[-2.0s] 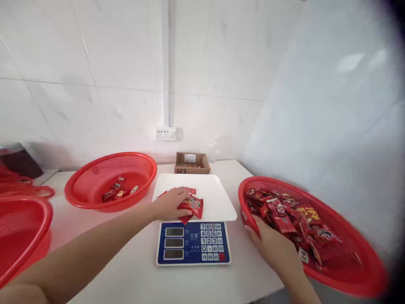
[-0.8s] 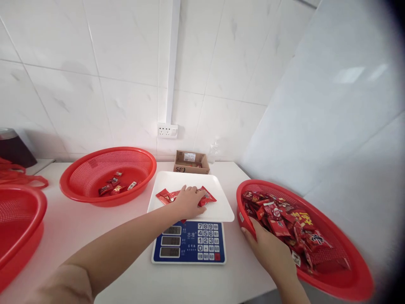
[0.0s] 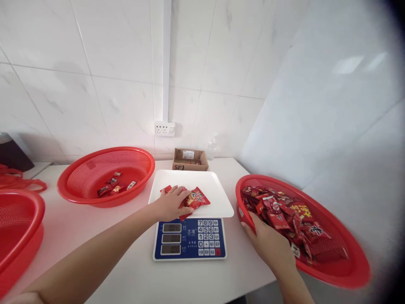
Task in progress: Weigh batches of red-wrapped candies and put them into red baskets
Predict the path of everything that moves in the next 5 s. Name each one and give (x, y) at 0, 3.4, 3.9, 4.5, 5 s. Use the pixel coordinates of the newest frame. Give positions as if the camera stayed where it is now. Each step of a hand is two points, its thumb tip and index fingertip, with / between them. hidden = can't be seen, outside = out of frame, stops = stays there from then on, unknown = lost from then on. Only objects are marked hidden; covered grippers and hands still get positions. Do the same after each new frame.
red plastic basket: (106, 176) hidden hidden outside outside
red plastic basket: (16, 230) (16, 230) (16, 230) (16, 230) (102, 183)

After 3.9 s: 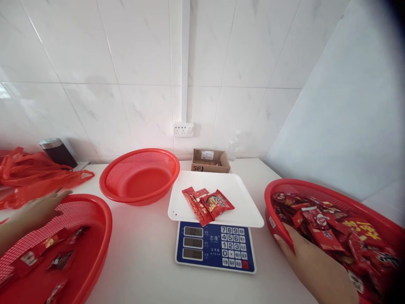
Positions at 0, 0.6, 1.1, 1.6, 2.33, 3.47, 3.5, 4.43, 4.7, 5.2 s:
red plastic basket: (140, 176) (140, 176) (128, 182) stops
bunch of large red snack packets: (207, 204) (207, 204) (207, 204) (211, 203) (215, 216) (136, 191) stops
right hand: (282, 233)/(280, 224) (282, 233)/(281, 224) (283, 234)/(283, 224) (284, 235)/(282, 224) (283, 235)/(282, 225) (280, 236)/(279, 221) (280, 236)/(279, 220) (301, 229)/(296, 214) (299, 242)/(297, 211) (316, 228)/(300, 209)

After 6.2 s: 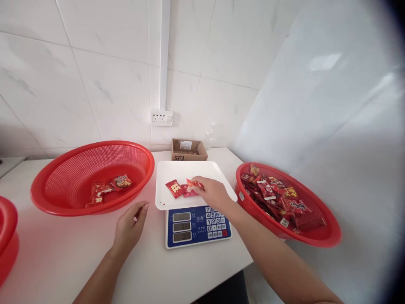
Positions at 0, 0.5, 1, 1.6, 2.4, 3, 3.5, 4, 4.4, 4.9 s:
small red candy with pale label: hidden hidden hidden hidden hidden hidden (266, 187) (223, 189) (203, 195) (203, 195)
dark red wrapped candy: hidden hidden hidden hidden hidden hidden hidden (231, 196) (223, 192) (277, 204)
right hand: (193, 186)/(190, 184) (195, 194)/(190, 191) (191, 181)/(189, 167) (257, 202)/(257, 191) (267, 207)/(266, 205) (261, 206)/(257, 203) (267, 190)/(265, 192) (224, 192)/(223, 192) (215, 189)/(213, 181) (267, 200)/(268, 197)

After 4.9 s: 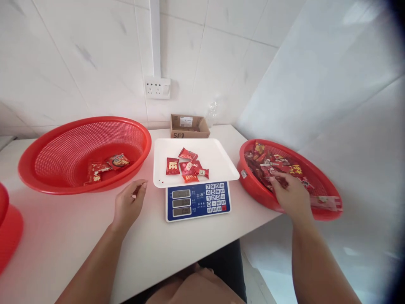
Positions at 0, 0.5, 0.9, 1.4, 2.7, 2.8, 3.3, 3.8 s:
dark red wrapped candy: (281, 181) (277, 181) (277, 180) (275, 181) stops
right hand: (271, 177)/(272, 174) (266, 177)/(268, 179) (267, 177)/(268, 178) (265, 178)/(266, 177) (262, 178)/(264, 178) (262, 178)/(264, 178) (263, 177)/(265, 176) (270, 176)/(267, 175)

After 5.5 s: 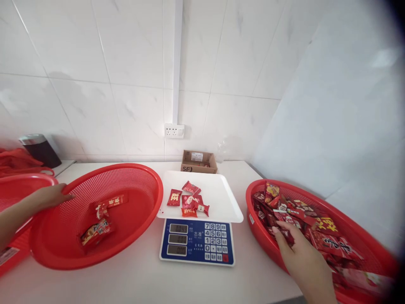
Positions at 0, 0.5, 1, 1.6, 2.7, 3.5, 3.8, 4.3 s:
red plastic basket: (19, 193) (19, 193) (19, 193) (130, 173) (127, 171) stops
red plastic basket: hidden (51, 253) (24, 249) (42, 219) stops
handful of small red candies: (191, 198) (191, 198) (191, 198) (191, 198) (191, 198) (196, 196) (196, 196) (165, 162)
red candy with yellow lettering: (175, 198) (175, 198) (175, 198) (175, 198) (176, 196) (123, 181) stops
small red candy with pale label: (202, 209) (202, 209) (202, 209) (202, 209) (202, 209) (203, 207) (204, 198) (171, 159)

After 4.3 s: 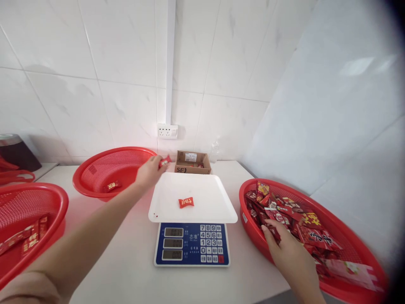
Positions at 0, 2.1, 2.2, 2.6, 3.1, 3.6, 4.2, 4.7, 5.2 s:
handful of small red candies: (158, 164) (134, 179) stops
small red candy with pale label: (165, 160) (146, 176) stops
handful of dark red candy packets: hidden hidden (264, 211) (221, 193) (190, 198) (179, 204) stops
red and white candy packet: hidden hidden hidden hidden hidden hidden hidden (298, 230) (292, 206)
left hand: (168, 163)/(162, 164) (135, 211)/(136, 206) unknown
right hand: (266, 227)/(265, 223) (257, 219)/(251, 214) (263, 216)/(256, 209) (224, 183)/(223, 177) (192, 186)/(194, 180) (187, 194)/(186, 186) (245, 190)/(243, 178) (297, 246)/(291, 224) (282, 205)/(281, 198)

